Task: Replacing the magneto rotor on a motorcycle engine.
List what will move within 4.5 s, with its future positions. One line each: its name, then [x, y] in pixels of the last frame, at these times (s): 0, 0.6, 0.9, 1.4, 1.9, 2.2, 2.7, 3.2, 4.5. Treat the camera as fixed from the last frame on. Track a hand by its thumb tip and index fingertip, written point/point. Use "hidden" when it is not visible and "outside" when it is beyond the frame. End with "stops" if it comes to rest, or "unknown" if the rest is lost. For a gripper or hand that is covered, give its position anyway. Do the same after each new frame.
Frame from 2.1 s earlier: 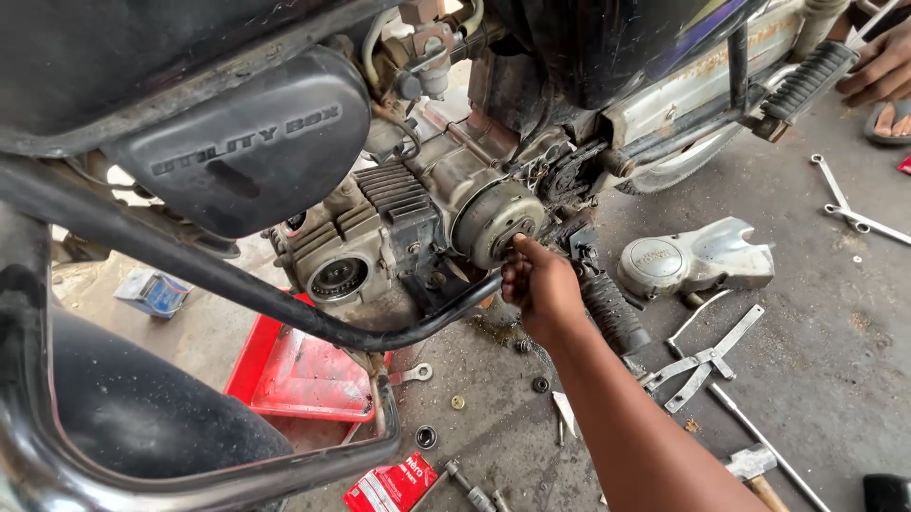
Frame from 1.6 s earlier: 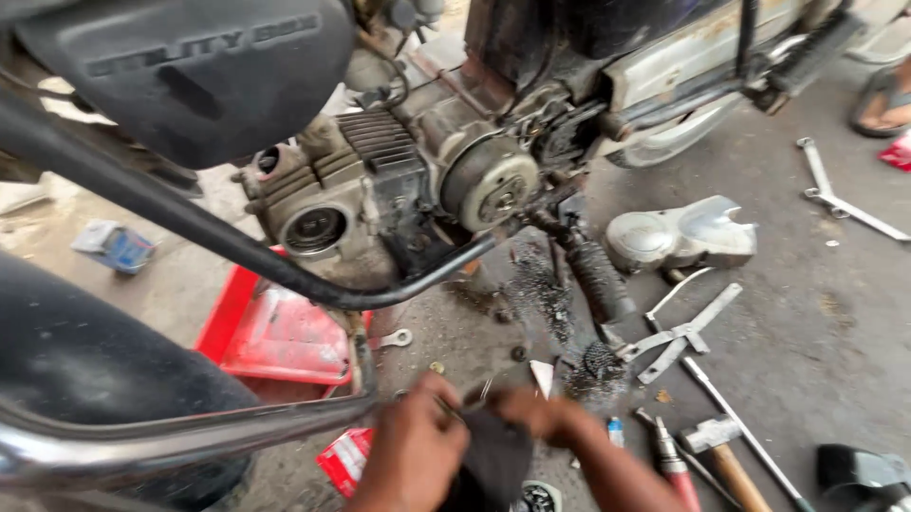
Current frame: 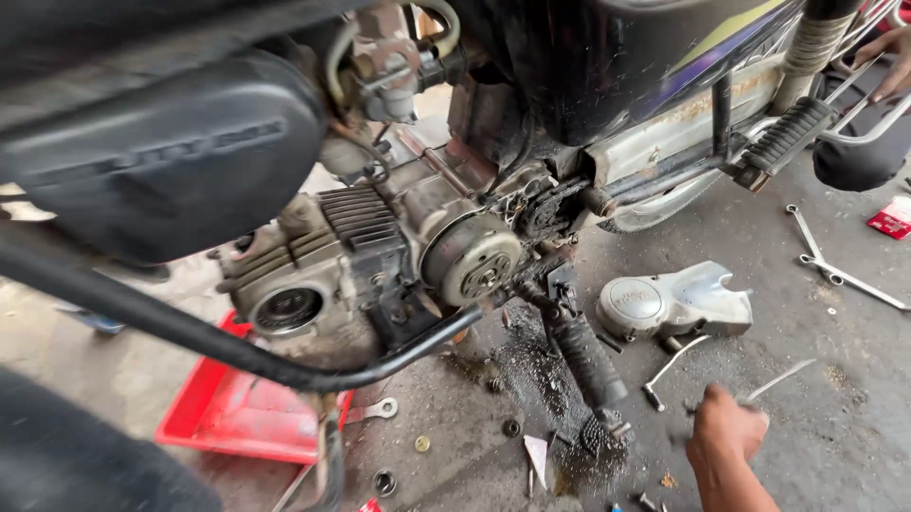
scissor-shaped metal rotor holder tool: [747, 398] [702, 243] [658, 237] [606, 234] [586, 237] [600, 241] [592, 238] [589, 226] [628, 233]
left hand: outside/[518, 474] [493, 333]/[486, 311] [501, 305]/[486, 275] [473, 302]/[466, 294] [469, 287]/[467, 281] [467, 287]/[467, 285] [468, 290]/[470, 283] [469, 269]/[471, 267] [539, 266]/[539, 243]
right hand: [711, 389]/[740, 406] [617, 254]/[655, 235] [575, 261]/[610, 243] [555, 265]/[595, 246] [547, 261]/[586, 245] [571, 255]/[607, 245] [556, 256]/[592, 249] [543, 240]/[589, 240] [551, 287]/[584, 239]

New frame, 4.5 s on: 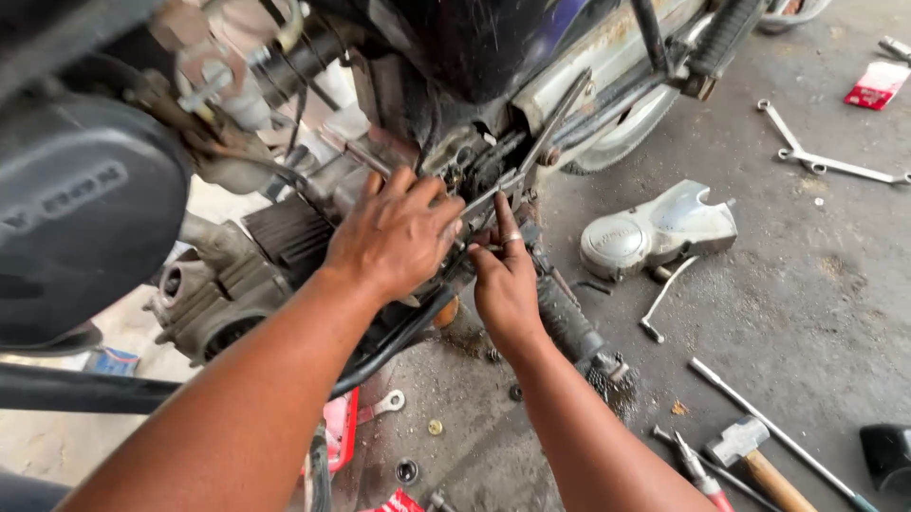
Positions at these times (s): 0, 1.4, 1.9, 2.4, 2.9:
right hand: [475, 248]/[499, 194] [671, 317]/[687, 320] [779, 224]/[775, 228] [752, 226]/[747, 230] [797, 249]/[801, 253]

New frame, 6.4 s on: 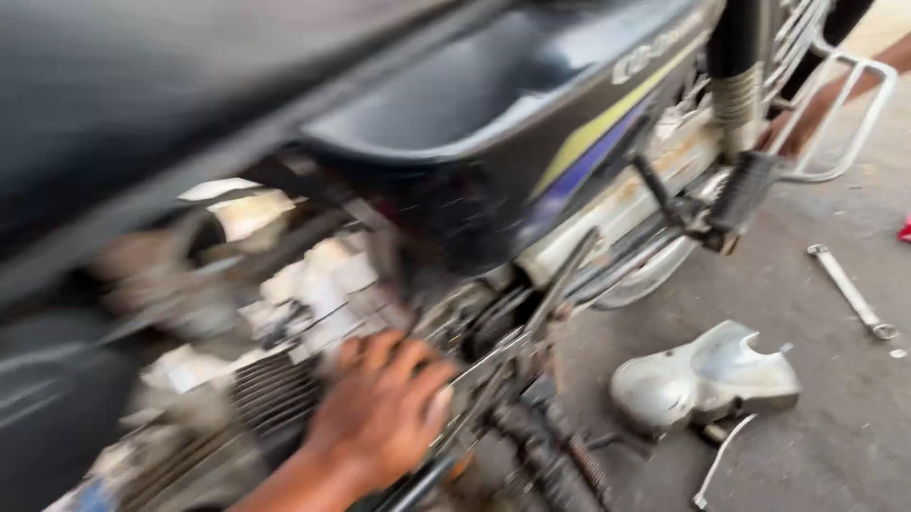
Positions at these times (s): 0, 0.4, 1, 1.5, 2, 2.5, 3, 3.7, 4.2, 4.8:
scissor-shaped metal rotor holder tool: [515, 341] [511, 335] [510, 342] [492, 339] [493, 342] [498, 341] [509, 342] [503, 339] [494, 336] [491, 339]
long silver ring spanner: hidden [444, 498] [473, 445] [465, 440] [378, 489] [441, 458] [451, 455] outside [448, 431] outside
left hand: [441, 403]/[451, 364] [441, 384]/[440, 359] [447, 387]/[449, 356] [433, 384]/[431, 366] [436, 381]/[434, 360] [435, 386]/[436, 356] [440, 389]/[439, 362] [437, 378]/[437, 361] [431, 372]/[428, 356] [431, 374]/[428, 356]

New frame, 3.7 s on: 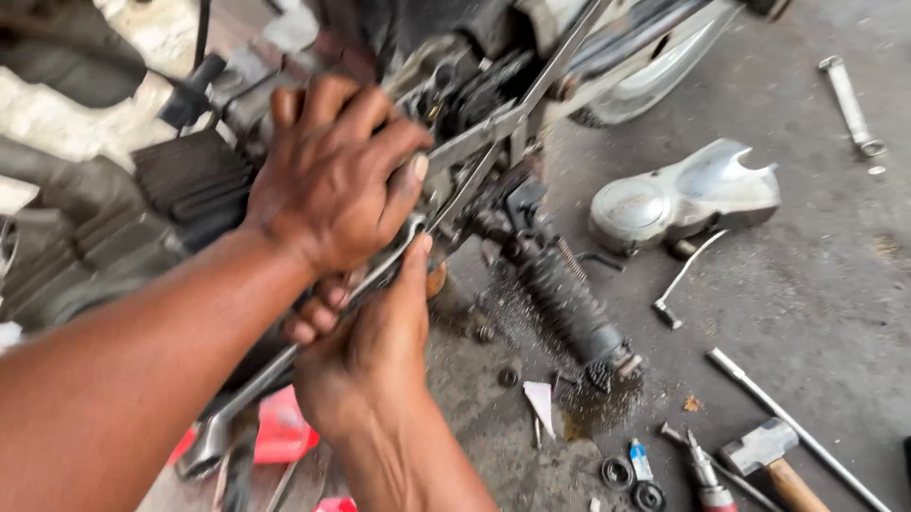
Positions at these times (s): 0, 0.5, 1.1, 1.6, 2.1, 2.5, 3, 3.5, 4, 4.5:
scissor-shaped metal rotor holder tool: [504, 122] [493, 118] [489, 118] [472, 116] [476, 112] [488, 116] [497, 113] [503, 112] [504, 117] [493, 110]
long silver ring spanner: [306, 341] [429, 247] [299, 345] [415, 238] [408, 231] [426, 241] [420, 238] [422, 245] [318, 334] [427, 242]
left hand: [415, 172]/[415, 153] [408, 165]/[403, 148] [407, 167]/[403, 147] [397, 167]/[391, 148] [401, 163]/[395, 133] [406, 164]/[401, 142] [407, 164]/[408, 136] [414, 164]/[415, 140] [415, 176]/[416, 149] [407, 164]/[408, 142]
right hand: [427, 232]/[358, 281] [412, 235]/[425, 267] [427, 235]/[355, 279] [417, 227]/[406, 276] [419, 224]/[398, 280] [418, 223]/[411, 255] [425, 217]/[398, 275] [448, 228]/[413, 285] [417, 235]/[352, 283] [408, 233]/[419, 259]

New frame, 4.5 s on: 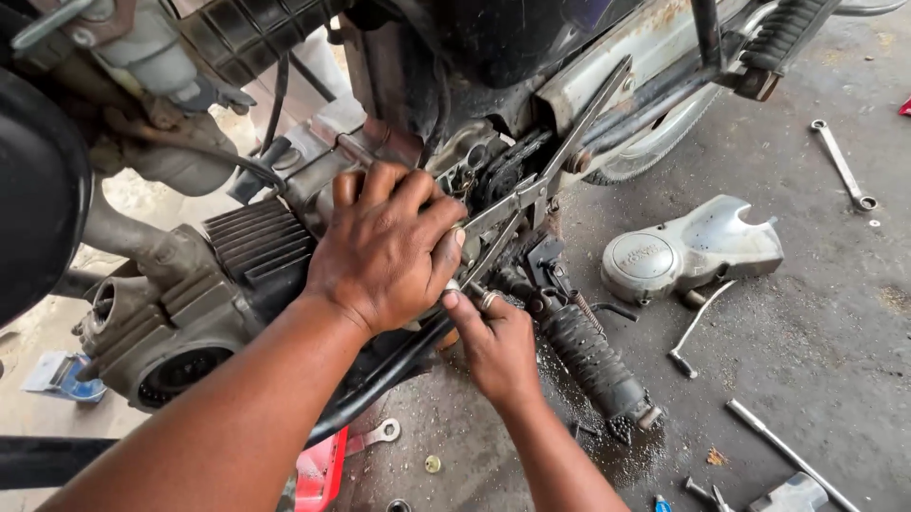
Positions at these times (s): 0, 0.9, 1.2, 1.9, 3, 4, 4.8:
long silver ring spanner: [465, 303] [459, 302] [479, 304] [480, 294] [475, 331] [471, 338] [378, 378]
left hand: [457, 239]/[455, 220] [463, 242]/[458, 215] [460, 245]/[454, 218] [460, 246]/[456, 221] [462, 249]/[460, 228] [461, 247]/[472, 211] [466, 253]/[472, 216]
right hand: [449, 296]/[457, 319] [482, 287]/[456, 345] [455, 294]/[456, 307] [483, 273]/[479, 322] [491, 321]/[481, 365] [479, 335]/[446, 379] [427, 342]/[356, 394]

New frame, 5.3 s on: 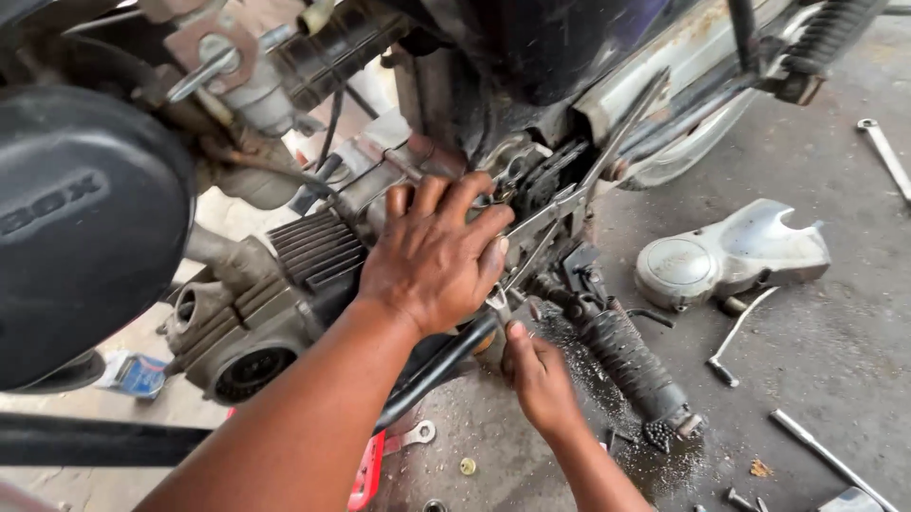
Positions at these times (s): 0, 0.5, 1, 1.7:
scissor-shaped metal rotor holder tool: [569, 201] [568, 208] [554, 201] [551, 208]
long silver ring spanner: [512, 330] [451, 395] [516, 314] [474, 365]
right hand: [518, 326]/[511, 370] [492, 375]/[430, 411] [517, 309]/[518, 340] [500, 346]/[461, 383]

